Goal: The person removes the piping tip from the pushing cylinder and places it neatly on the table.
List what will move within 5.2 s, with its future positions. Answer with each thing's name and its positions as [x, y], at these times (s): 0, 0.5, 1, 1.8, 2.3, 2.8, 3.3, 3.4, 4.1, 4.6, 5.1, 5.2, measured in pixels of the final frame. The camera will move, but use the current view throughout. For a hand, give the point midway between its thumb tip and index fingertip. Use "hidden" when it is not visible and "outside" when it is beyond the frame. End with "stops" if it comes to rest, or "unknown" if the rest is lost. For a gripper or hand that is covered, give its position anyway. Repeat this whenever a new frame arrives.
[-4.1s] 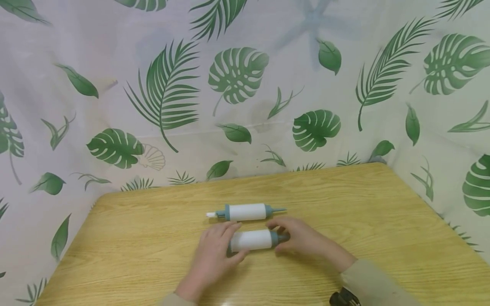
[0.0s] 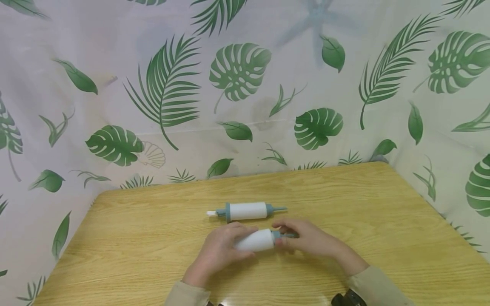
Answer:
white piping cylinder with plunger: [247, 243] [247, 245] [248, 244] [242, 245] [240, 246] [239, 248] [238, 253] stops
long teal piping tip: [287, 235] [289, 236] [289, 237] [293, 235] [293, 236] [291, 238] [282, 238] [282, 238] [281, 239] [280, 237] [273, 239] [271, 239]
left hand: [263, 234] [263, 235] [263, 236] [258, 236] [255, 238] [259, 235] [273, 234] stops

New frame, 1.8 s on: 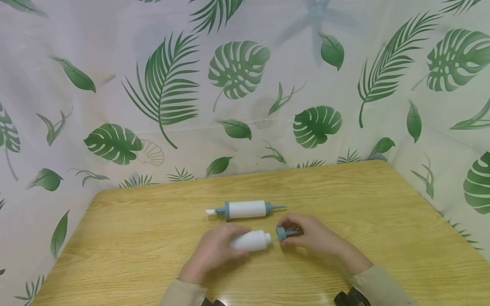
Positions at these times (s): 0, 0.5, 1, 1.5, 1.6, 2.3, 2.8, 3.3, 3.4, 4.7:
long teal piping tip: [292, 233] [292, 234] [290, 236] [281, 236] [281, 236] [280, 237] [279, 235] [272, 237] stops
teal screw ring: [281, 234] [281, 236] [278, 236] [270, 237] [269, 237] [268, 237] [266, 237] [268, 238] [268, 238] [289, 234]
left hand: [257, 234] [254, 237] [259, 233] [272, 232] stops
right hand: [283, 229] [283, 231] [281, 232] [274, 232] [272, 232] [277, 231] [285, 229] [278, 229] [278, 230] [293, 228]

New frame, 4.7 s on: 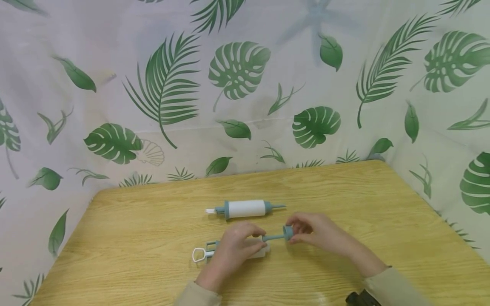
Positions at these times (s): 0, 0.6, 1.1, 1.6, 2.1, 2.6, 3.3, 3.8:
long teal piping tip: [273, 237] [286, 241] [288, 246] [289, 246] [292, 256] stops
teal screw ring: [289, 233] [308, 235] [311, 243] stops
left hand: [272, 231] [285, 234] [288, 236] [287, 238] [285, 232] [255, 210] [243, 205] [246, 207]
right hand: [292, 227] [308, 229] [311, 237] [311, 238] [307, 233] [295, 223] [271, 202] [269, 206]

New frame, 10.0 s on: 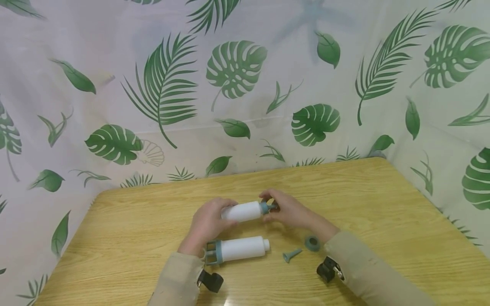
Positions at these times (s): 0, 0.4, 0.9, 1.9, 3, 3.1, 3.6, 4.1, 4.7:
long teal piping tip: [273, 207] [273, 208] [277, 209] [271, 211] [261, 210] [260, 210] [256, 211] [259, 210] [275, 210]
teal screw ring: [264, 208] [265, 209] [269, 209] [261, 210] [256, 211] [257, 211] [260, 209] [279, 202] [293, 208]
left hand: [246, 209] [246, 210] [243, 212] [260, 208] [260, 210] [261, 210] [261, 207] [262, 206] [277, 207]
right hand: [267, 203] [268, 206] [272, 205] [265, 207] [268, 205] [267, 204] [267, 206] [283, 199] [295, 202]

